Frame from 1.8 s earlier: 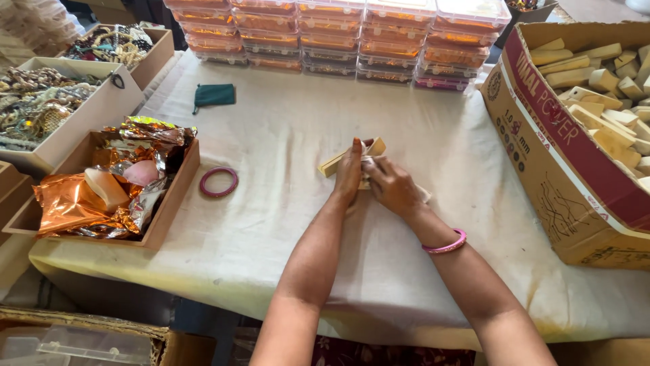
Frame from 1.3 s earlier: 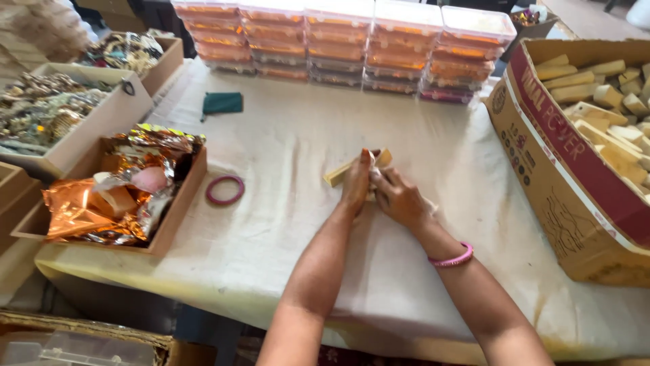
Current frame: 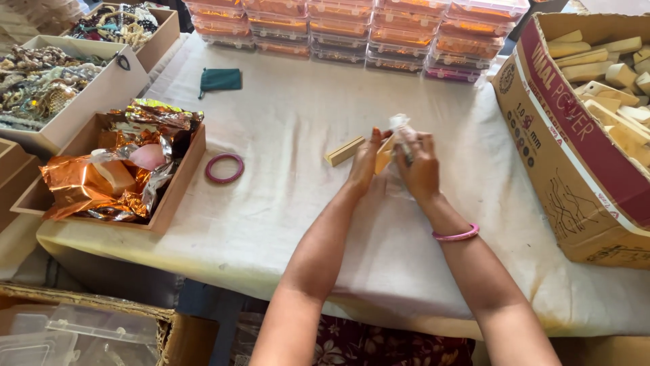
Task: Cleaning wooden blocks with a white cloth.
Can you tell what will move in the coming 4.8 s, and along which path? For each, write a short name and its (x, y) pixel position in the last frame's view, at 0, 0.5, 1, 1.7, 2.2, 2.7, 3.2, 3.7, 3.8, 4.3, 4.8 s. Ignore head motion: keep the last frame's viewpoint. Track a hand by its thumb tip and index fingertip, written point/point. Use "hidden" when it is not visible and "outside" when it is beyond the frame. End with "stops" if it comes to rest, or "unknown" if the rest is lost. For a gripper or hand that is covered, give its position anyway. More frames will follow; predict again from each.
white cloth: (402, 132) (399, 133) (402, 132) (379, 147) (389, 147) (380, 133) (385, 134) (388, 132) (364, 149) (432, 127) (399, 136)
pale wooden block: (384, 155) (383, 158) (387, 156) hidden hidden hidden hidden hidden (389, 147) (388, 149) (378, 135)
pale wooden block with dark streak: (345, 151) (345, 151) (345, 151) (359, 151) (369, 148) (378, 154) (377, 156) (380, 158) (378, 140) (397, 192) (397, 192)
left hand: (372, 128)/(393, 134) (367, 129)/(391, 136) (370, 129)/(392, 133) (365, 141)/(363, 129) (364, 152)/(360, 130) (371, 137)/(386, 131) (365, 126)/(384, 132) (360, 129)/(388, 131) (341, 124)/(377, 122) (384, 158)/(390, 142) (372, 130)/(365, 119)
right hand: (396, 148)/(402, 131) (394, 154)/(393, 134) (397, 150)/(398, 130) (388, 163)/(384, 145) (391, 158)/(387, 141) (389, 162)/(385, 142) (386, 156)/(385, 135) (389, 157)/(389, 136) (372, 170)/(366, 149) (432, 138)/(437, 119) (399, 155)/(396, 136)

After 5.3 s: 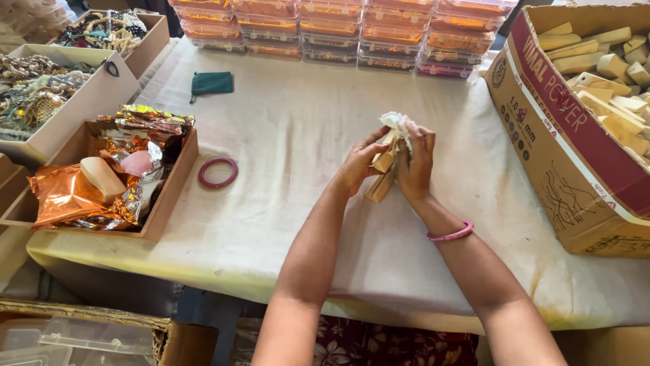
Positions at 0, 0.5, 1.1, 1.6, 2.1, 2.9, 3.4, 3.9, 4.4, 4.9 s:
white cloth: (397, 126) (406, 123) (383, 130) (380, 131) (390, 129) (378, 135) (365, 144) (409, 141) (388, 156) (392, 132)
pale wooden block: (387, 153) (386, 151) (373, 152) (368, 153) (371, 152) (367, 156) (361, 142) (342, 163) stops
pale wooden block with dark streak: (382, 185) (382, 185) (382, 185) (382, 185) (382, 185) (382, 185) (382, 185) (375, 194) (373, 178) (372, 163)
left hand: (383, 144)/(386, 127) (372, 131)/(391, 131) (368, 135)/(376, 124) (361, 132)/(372, 127) (356, 129)/(378, 127) (356, 134)/(374, 132) (345, 127)/(360, 121) (387, 165)/(382, 159) (376, 161)/(370, 146) (369, 138)/(378, 135)
right hand: (401, 145)/(403, 125) (405, 143)/(407, 125) (385, 155)/(385, 138) (383, 154)/(380, 136) (388, 154)/(387, 135) (378, 160)/(375, 142) (369, 164)/(364, 145) (414, 139)/(419, 121) (393, 159)/(390, 144) (390, 149)/(389, 134)

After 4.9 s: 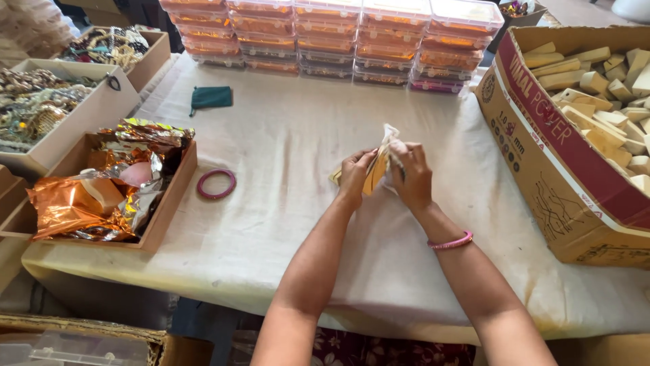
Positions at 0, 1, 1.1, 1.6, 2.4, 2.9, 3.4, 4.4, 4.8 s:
white cloth: (391, 144) (403, 161) (396, 165) (359, 163) (390, 138) (392, 138) (393, 141) (372, 152) (363, 161)
pale wooden block with dark streak: (375, 172) (371, 172) (369, 170) (367, 153) (378, 168) (381, 168) (382, 167) (371, 168) (365, 160)
left hand: (369, 151)/(377, 147) (377, 153)/(378, 161) (370, 149)/(372, 158) (354, 155)/(362, 152) (370, 150)/(374, 158) (371, 145)/(377, 155) (374, 146)/(379, 152) (345, 139)/(364, 135) (343, 138)/(363, 141)
right hand: (389, 161)/(388, 147) (404, 162)/(404, 151) (390, 174)/(395, 163) (366, 183)/(354, 169) (398, 160)/(390, 144) (399, 160)/(391, 145) (396, 159)/(392, 142) (380, 172)/(374, 157) (369, 180)/(364, 162)

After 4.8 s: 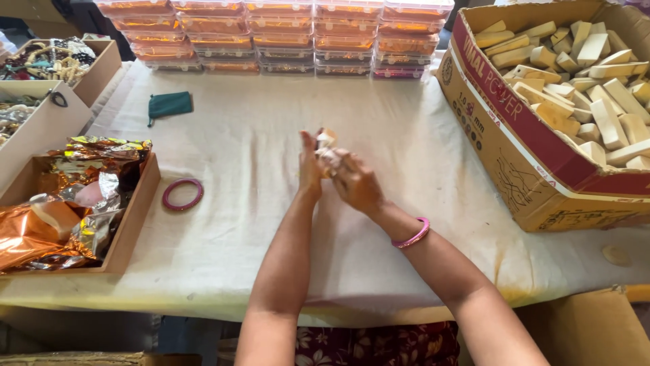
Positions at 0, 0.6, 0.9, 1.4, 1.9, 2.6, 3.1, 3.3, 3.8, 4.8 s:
white cloth: (327, 155) (354, 161) (351, 151) (330, 154) (316, 158) (331, 183) (347, 169) (353, 172) (372, 142) (348, 151)
pale wooden block: (312, 165) (321, 158) (325, 155) (335, 142) (317, 143) (317, 141) (311, 155) (308, 160) stops
pale wooden block with dark streak: (326, 155) (334, 147) (342, 155) (342, 155) (342, 155) (342, 155) (342, 155) (343, 151) (344, 153) (337, 176)
left hand: (306, 133)/(328, 133) (327, 140)/(326, 134) (329, 162)/(321, 144) (315, 139)/(328, 132) (285, 134)/(318, 124) (314, 137)/(309, 121) (325, 164)/(326, 146) (340, 166)/(338, 154) (357, 157)/(353, 138) (340, 153)/(343, 145)
right hand: (336, 173)/(328, 156) (339, 157)/(337, 153) (353, 157)/(352, 143) (334, 172)/(325, 154) (322, 185)/(308, 170) (327, 179)/(327, 158) (338, 174)/(347, 151) (351, 165)/(346, 154) (370, 142)/(372, 132) (346, 163)/(347, 144)

